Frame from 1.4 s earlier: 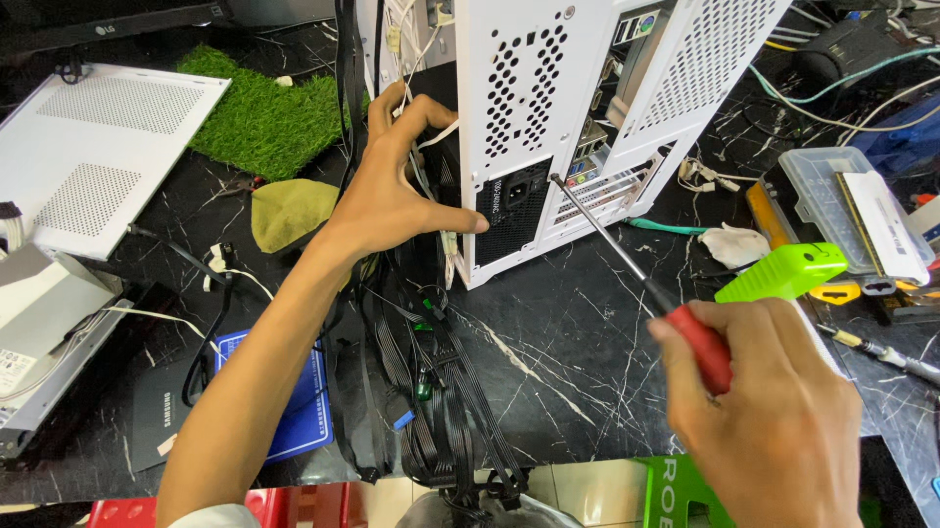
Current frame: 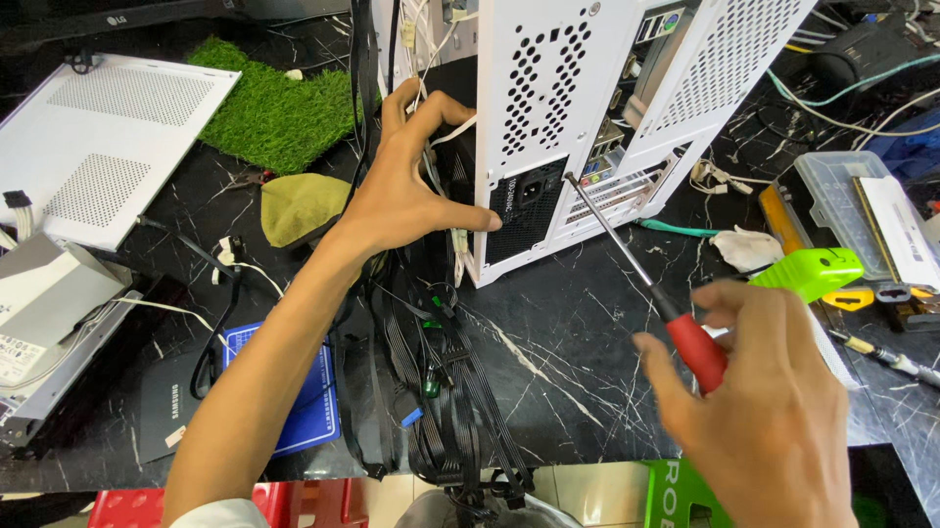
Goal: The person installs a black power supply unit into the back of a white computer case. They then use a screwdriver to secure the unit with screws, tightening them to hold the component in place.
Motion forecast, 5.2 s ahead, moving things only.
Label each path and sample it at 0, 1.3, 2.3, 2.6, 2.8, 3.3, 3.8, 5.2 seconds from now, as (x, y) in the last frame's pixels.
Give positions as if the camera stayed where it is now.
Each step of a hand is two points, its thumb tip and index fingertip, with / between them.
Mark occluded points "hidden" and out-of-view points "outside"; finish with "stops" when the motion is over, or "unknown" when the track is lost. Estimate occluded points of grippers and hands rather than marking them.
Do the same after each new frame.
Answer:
red-handled screwdriver: (662, 304) (655, 308) (662, 301) (661, 303) (662, 300) (673, 303) (599, 354) (722, 353)
left hand: (495, 231)/(469, 147) (494, 231)/(468, 146) (494, 231)/(468, 145) (495, 230)/(472, 145) (495, 230)/(472, 145) (501, 229)/(478, 136) (417, 283)/(412, 216) (782, 440)/(763, 443)
right hand: (647, 353)/(709, 310) (652, 342)/(682, 326) (648, 330)/(695, 307) (656, 331)/(688, 324) (656, 335)/(690, 326) (668, 338)/(702, 321) (595, 382)/(601, 354) (765, 399)/(779, 397)

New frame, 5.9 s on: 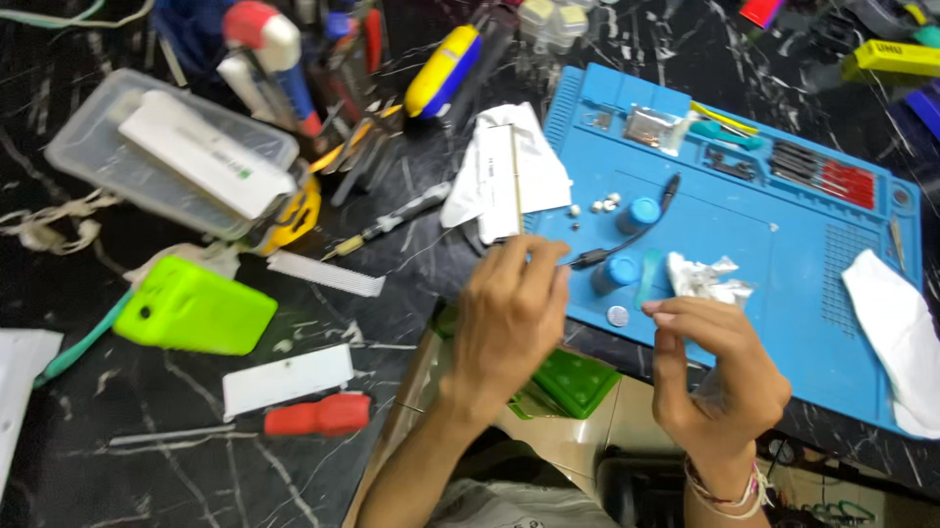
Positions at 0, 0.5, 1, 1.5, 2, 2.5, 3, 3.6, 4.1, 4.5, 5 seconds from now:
left hand: (564, 276)/(568, 258) (562, 240)/(575, 230) (581, 235)/(588, 232) (529, 377)/(537, 367) outside outside outside outside outside outside outside
right hand: (673, 328)/(662, 326) (692, 322)/(683, 322) (689, 324)/(680, 322) (553, 374)/(555, 364) outside outside outside outside outside outside (278, 490)/(264, 459)

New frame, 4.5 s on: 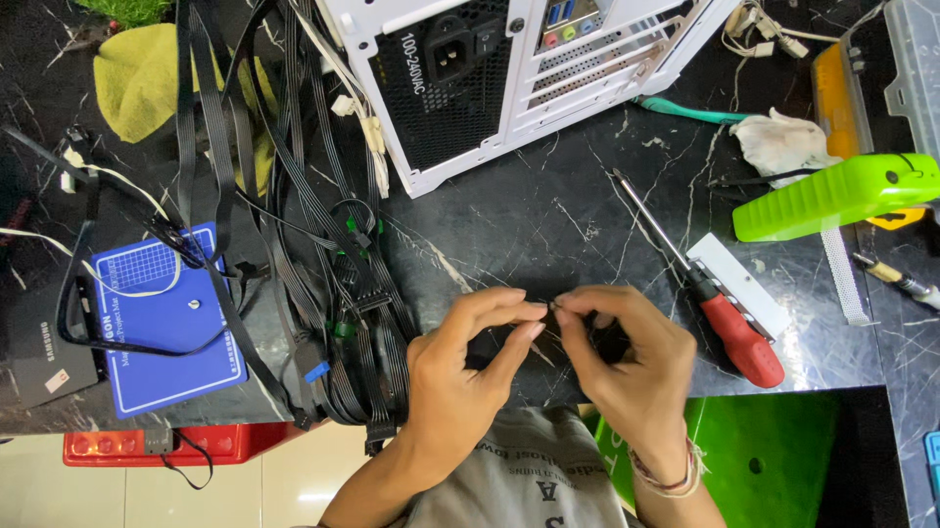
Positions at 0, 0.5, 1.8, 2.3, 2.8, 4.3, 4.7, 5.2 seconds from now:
red-handled screwdriver: (701, 283) (690, 288) (633, 375) (641, 370) (593, 379) (570, 292) (566, 288) (548, 296)
small silver screw: hidden hidden (477, 314) (487, 322) (443, 319) (489, 147) stops
left hand: (536, 332)/(518, 303) (554, 345)/(558, 317) (469, 329)/(454, 309) (481, 340)/(472, 319) (438, 338)/(432, 316) (492, 167)/(530, 164) (490, 163)/(527, 160) (492, 168)/(519, 164)
right hand: (566, 316)/(566, 313) (671, 331)/(702, 309) (663, 402)/(644, 391) (674, 396)/(654, 390) (626, 389)/(602, 376) (572, 316)/(571, 296) (569, 317)/(568, 293) (535, 384)/(554, 296)

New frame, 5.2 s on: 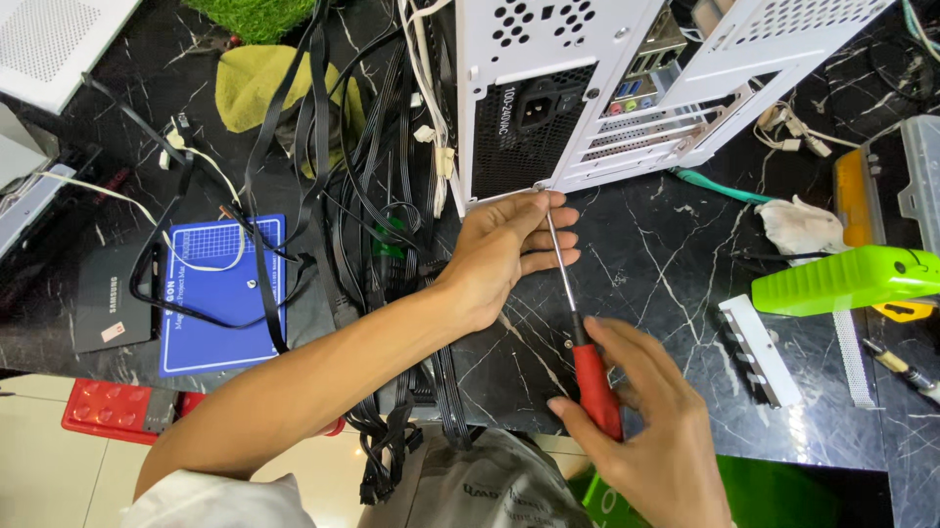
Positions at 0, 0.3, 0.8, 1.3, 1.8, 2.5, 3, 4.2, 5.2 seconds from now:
red-handled screwdriver: (579, 330) (582, 331) (596, 325) (595, 321) (583, 325) (586, 320) (589, 319) (583, 319) (616, 327)
left hand: (543, 208)/(567, 209) (540, 207)/(567, 203) (564, 208)/(570, 211) (572, 221)/(578, 222) (576, 229)/(577, 226) (570, 245)/(591, 236) (568, 233)/(586, 240) (573, 227)/(567, 235) (537, 285)/(578, 257)
right hand: (557, 411)/(585, 330) (581, 387)/(587, 343) (589, 395)/(625, 354) (583, 403)/(625, 357) (570, 419)/(621, 388) (626, 395)/(602, 424) (630, 408)/(612, 379) (582, 418)/(640, 377) (652, 398)/(654, 371)

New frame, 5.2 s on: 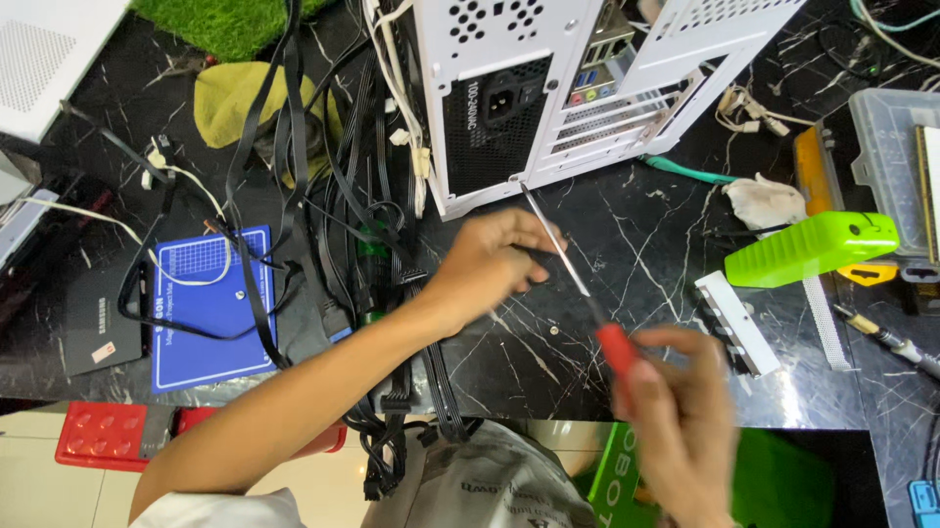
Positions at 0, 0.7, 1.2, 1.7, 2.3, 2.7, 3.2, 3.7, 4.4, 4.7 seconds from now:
red-handled screwdriver: (598, 312) (660, 349) (663, 349) (657, 354) (534, 340) (529, 336) (523, 335) (509, 338) stops
small silver screw: (554, 330) (554, 233) (559, 226) (550, 235) (455, 215) (453, 204) stops
left hand: (521, 278)/(557, 248) (546, 240)/(556, 229) (547, 242)/(561, 230) (537, 240)/(550, 237) (458, 226)/(477, 235) (458, 220)/(474, 224) (455, 223)/(477, 218) (453, 221)/(476, 217) (468, 228)/(484, 225) (477, 249)/(495, 253)
right hand: (637, 376)/(637, 351) (711, 403)/(689, 365) (708, 403)/(697, 368) (696, 388)/(691, 357) (548, 395)/(559, 377) (541, 390)/(551, 370) (531, 391)/(543, 374) (520, 397)/(533, 378) (513, 416)/(534, 413) (472, 438)/(533, 395)

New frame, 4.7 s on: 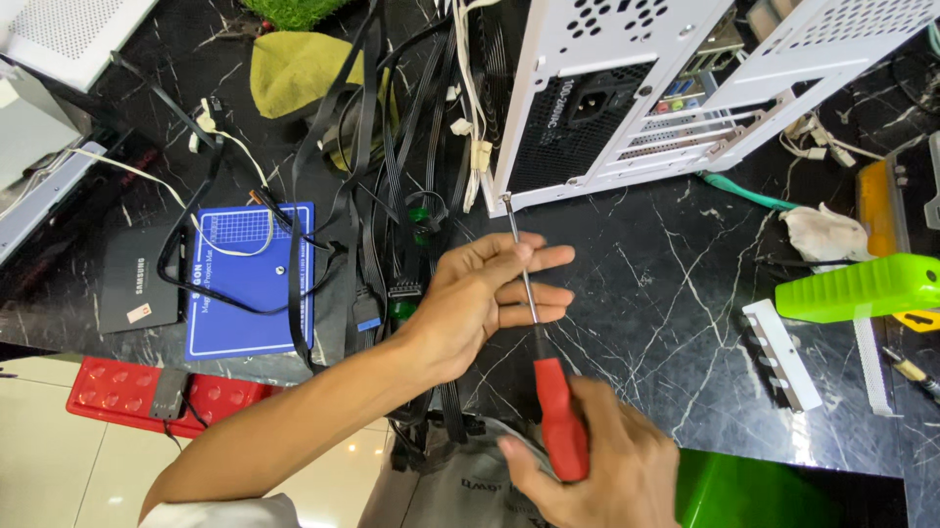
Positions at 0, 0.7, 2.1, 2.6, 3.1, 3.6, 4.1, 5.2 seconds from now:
left hand: (530, 252)/(545, 258) (540, 259)/(538, 255) (533, 251)/(538, 246) (524, 246)/(541, 232) (530, 245)/(533, 237) (522, 236)/(522, 236) (522, 243)/(539, 223) (522, 238)/(515, 231)
right hand: (503, 443)/(567, 406) (532, 420)/(569, 426) (489, 464)/(568, 392) (513, 452)/(566, 382) (518, 430)/(589, 395) (557, 427)/(563, 401) (533, 443)/(577, 378) (589, 431)/(578, 401)

